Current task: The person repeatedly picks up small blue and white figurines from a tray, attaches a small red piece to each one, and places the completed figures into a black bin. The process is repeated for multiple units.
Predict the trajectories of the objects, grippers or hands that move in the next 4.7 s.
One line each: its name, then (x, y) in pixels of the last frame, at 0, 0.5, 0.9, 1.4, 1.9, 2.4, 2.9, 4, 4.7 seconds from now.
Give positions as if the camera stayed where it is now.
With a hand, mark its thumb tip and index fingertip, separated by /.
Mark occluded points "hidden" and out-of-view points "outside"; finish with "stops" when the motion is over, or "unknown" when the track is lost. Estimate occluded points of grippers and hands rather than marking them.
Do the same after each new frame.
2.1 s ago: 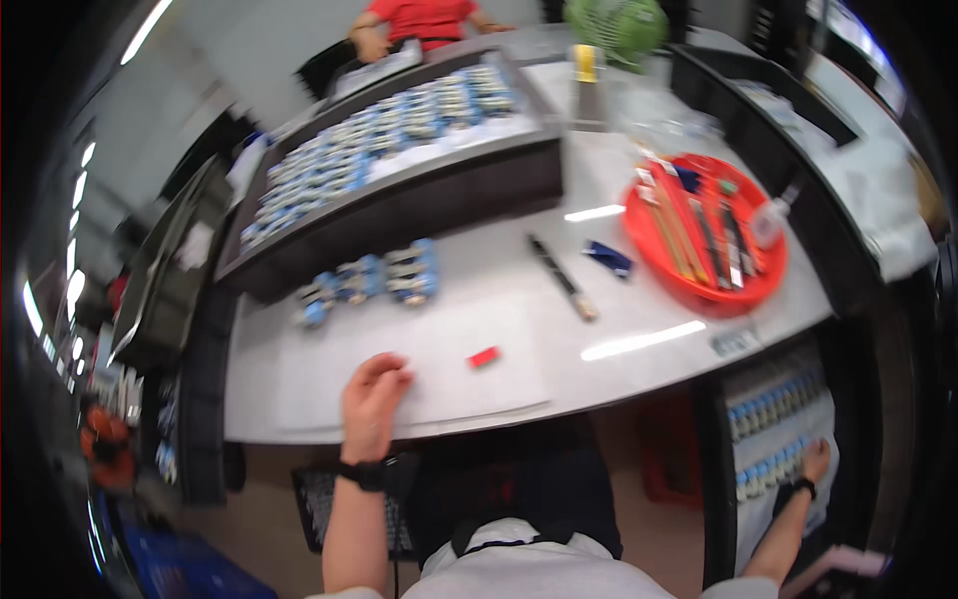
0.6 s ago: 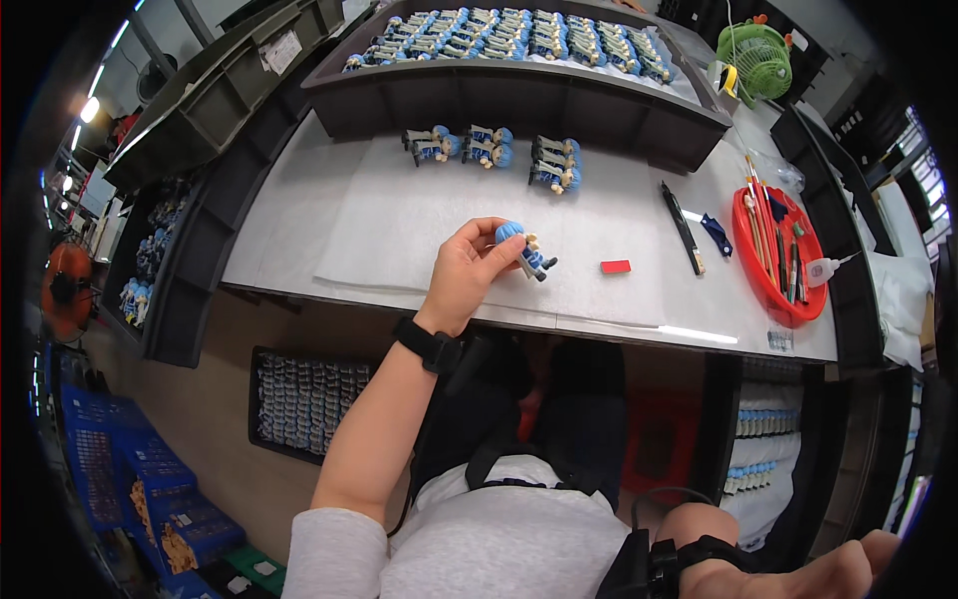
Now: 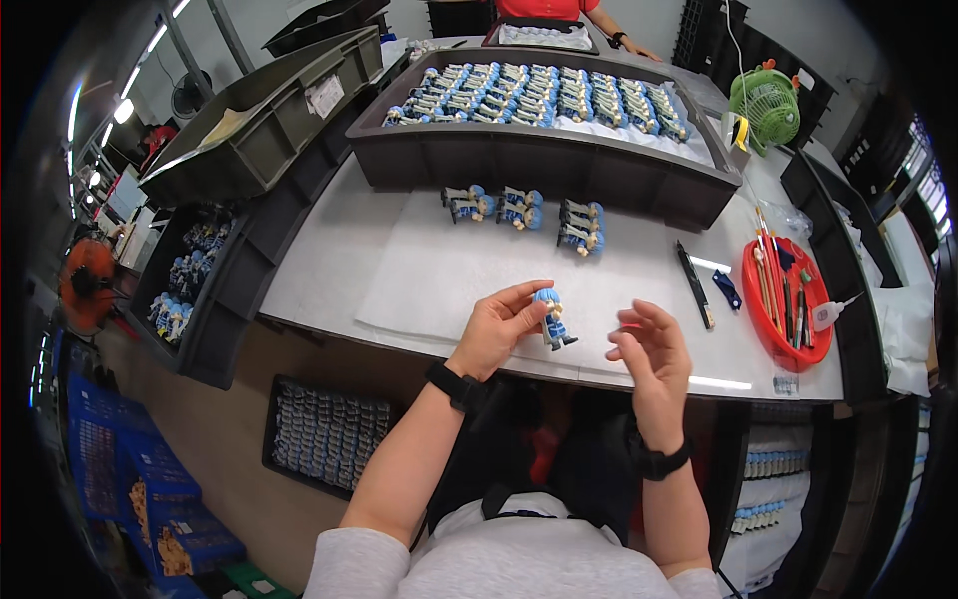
blue-haired figurine: (552, 319) (556, 319) (556, 317) (557, 312) (556, 318) (557, 323) (563, 328) (561, 332) (820, 429)
left hand: (543, 307)/(552, 285) (538, 306)/(550, 285) (539, 303)/(549, 287) (539, 300)/(548, 284) (538, 303)/(548, 284) (540, 315)/(544, 293) (545, 324)/(553, 301) (543, 320)/(549, 296) (493, 305)/(500, 288)
right hand: (621, 340)/(635, 303) (552, 347)/(568, 308) (558, 347)/(571, 311) (558, 342)/(571, 309) (561, 345)/(571, 312) (570, 344)/(583, 306) (567, 344)/(584, 309) (588, 332)/(580, 316) (823, 440)/(831, 432)

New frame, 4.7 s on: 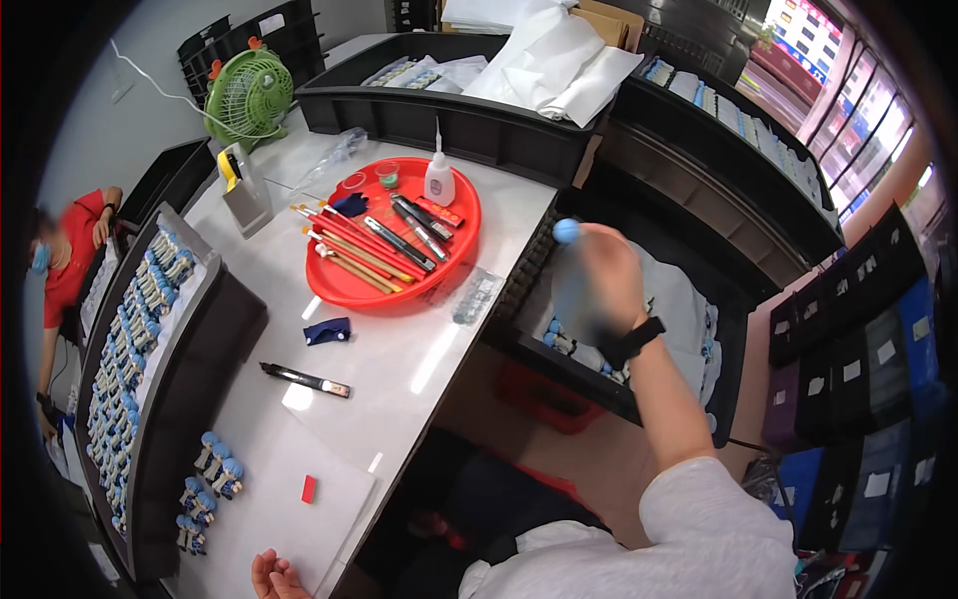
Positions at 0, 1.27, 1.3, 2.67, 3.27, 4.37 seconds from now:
blue-haired figurine: (223, 482) (227, 484) (227, 481) (276, 532) (277, 533) (285, 532)
left hand: (272, 574)/(261, 557) (237, 486)/(225, 471) (239, 482)/(227, 468) (258, 543)/(256, 516) (264, 543)/(260, 518) (276, 548)/(261, 523)
right hand: (582, 245)/(580, 230) (640, 236)/(644, 228) (629, 230)/(631, 220) (303, 545)/(275, 508) (308, 548)/(275, 509) (314, 524)/(277, 505)

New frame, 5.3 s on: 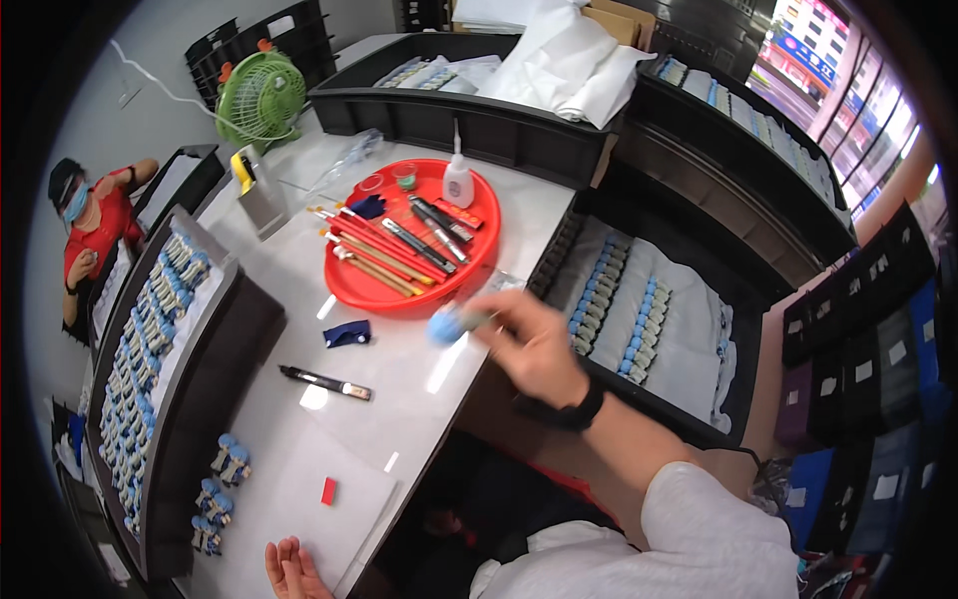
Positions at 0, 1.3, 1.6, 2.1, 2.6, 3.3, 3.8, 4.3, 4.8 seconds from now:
blue-haired figurine: (232, 469) (232, 469) (240, 485) (259, 515) (300, 549) stops
left hand: (284, 563)/(272, 544) (265, 520)/(261, 507) (251, 458)/(242, 446) (243, 502)/(239, 488) (282, 550)/(278, 527) stops
right hand: (482, 333)/(476, 308) (677, 248)/(682, 240) (627, 241)/(623, 224) (382, 474)/(361, 460) (313, 538)/(299, 526) (316, 533)/(303, 517) (317, 539)/(301, 517) (321, 544)/(300, 520) (330, 551)/(301, 520)

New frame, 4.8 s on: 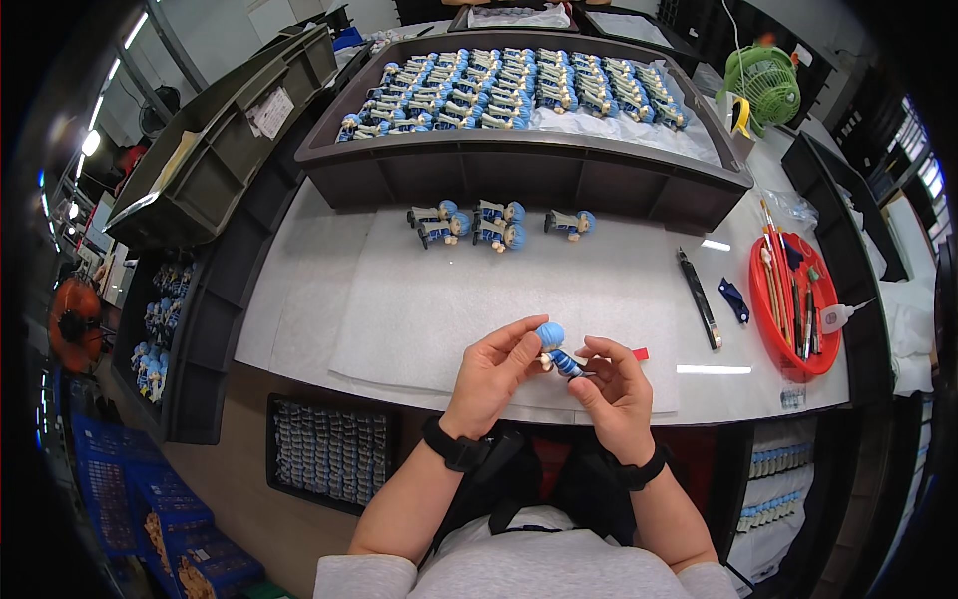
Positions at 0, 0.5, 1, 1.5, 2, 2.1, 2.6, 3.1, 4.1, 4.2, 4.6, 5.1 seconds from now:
blue-haired figurine: (560, 352) (555, 352) (551, 352) (555, 361) (764, 385) (811, 412) (796, 500) (790, 497) (799, 498) stops
left hand: (532, 339)/(545, 321) (529, 333)/(543, 318) (524, 330)/(543, 322) (532, 360)/(541, 332) (481, 333)/(487, 312) (475, 328)/(481, 309) (465, 320)/(464, 300) (475, 318)/(470, 298) (467, 311)/(470, 292) stops
right hand: (571, 386)/(586, 342) (560, 398)/(590, 340) (569, 389)/(586, 342) (574, 378)/(576, 347) (758, 400)/(771, 383) (800, 425)/(812, 416) (793, 508)/(799, 505) (791, 504)/(794, 498) (730, 532)/(739, 517) (730, 532)/(740, 517) (745, 528)/(757, 512) (761, 518)/(776, 504)

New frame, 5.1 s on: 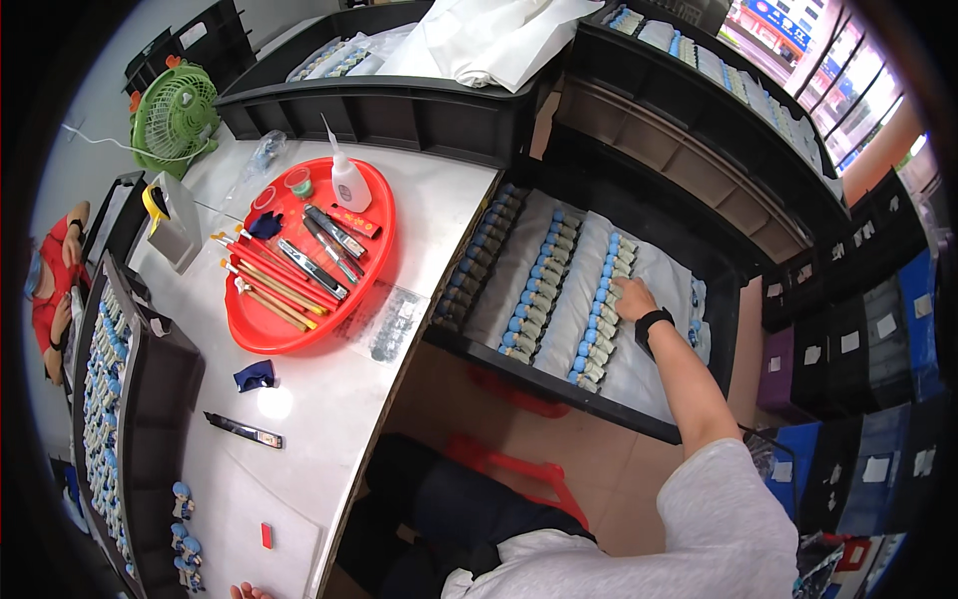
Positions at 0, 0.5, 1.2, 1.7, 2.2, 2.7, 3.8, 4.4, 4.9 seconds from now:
white liner sheet: (635, 341) (635, 341) (648, 330) (614, 280) (604, 284) (594, 294) (585, 299) (591, 301) (593, 296)
right hand: (621, 300)/(616, 272) (639, 287)/(641, 261) (672, 366)/(675, 356) (576, 323)/(585, 289) (553, 325)/(571, 293) (646, 237)/(646, 244) (635, 264)/(635, 271) (614, 325)/(620, 336) (593, 325)/(594, 338)

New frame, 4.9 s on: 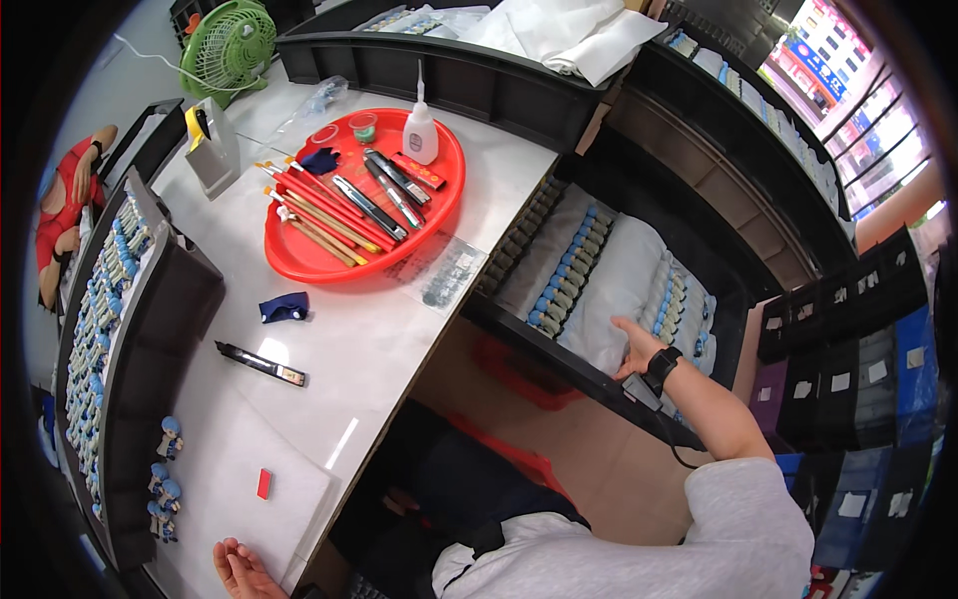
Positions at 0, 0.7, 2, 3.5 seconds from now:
blue-haired figurine: (165, 527) (165, 527) (233, 545) (248, 538)
white liner sheet: (617, 289) (642, 284) (468, 545) (468, 545)
left hand: (228, 559)/(220, 542) (254, 545)/(248, 533) (212, 557)/(207, 538) (234, 542)/(232, 520)
right hand: (611, 318)/(607, 333) (576, 312)/(576, 315) (247, 545)/(234, 527) (271, 554)/(238, 510)

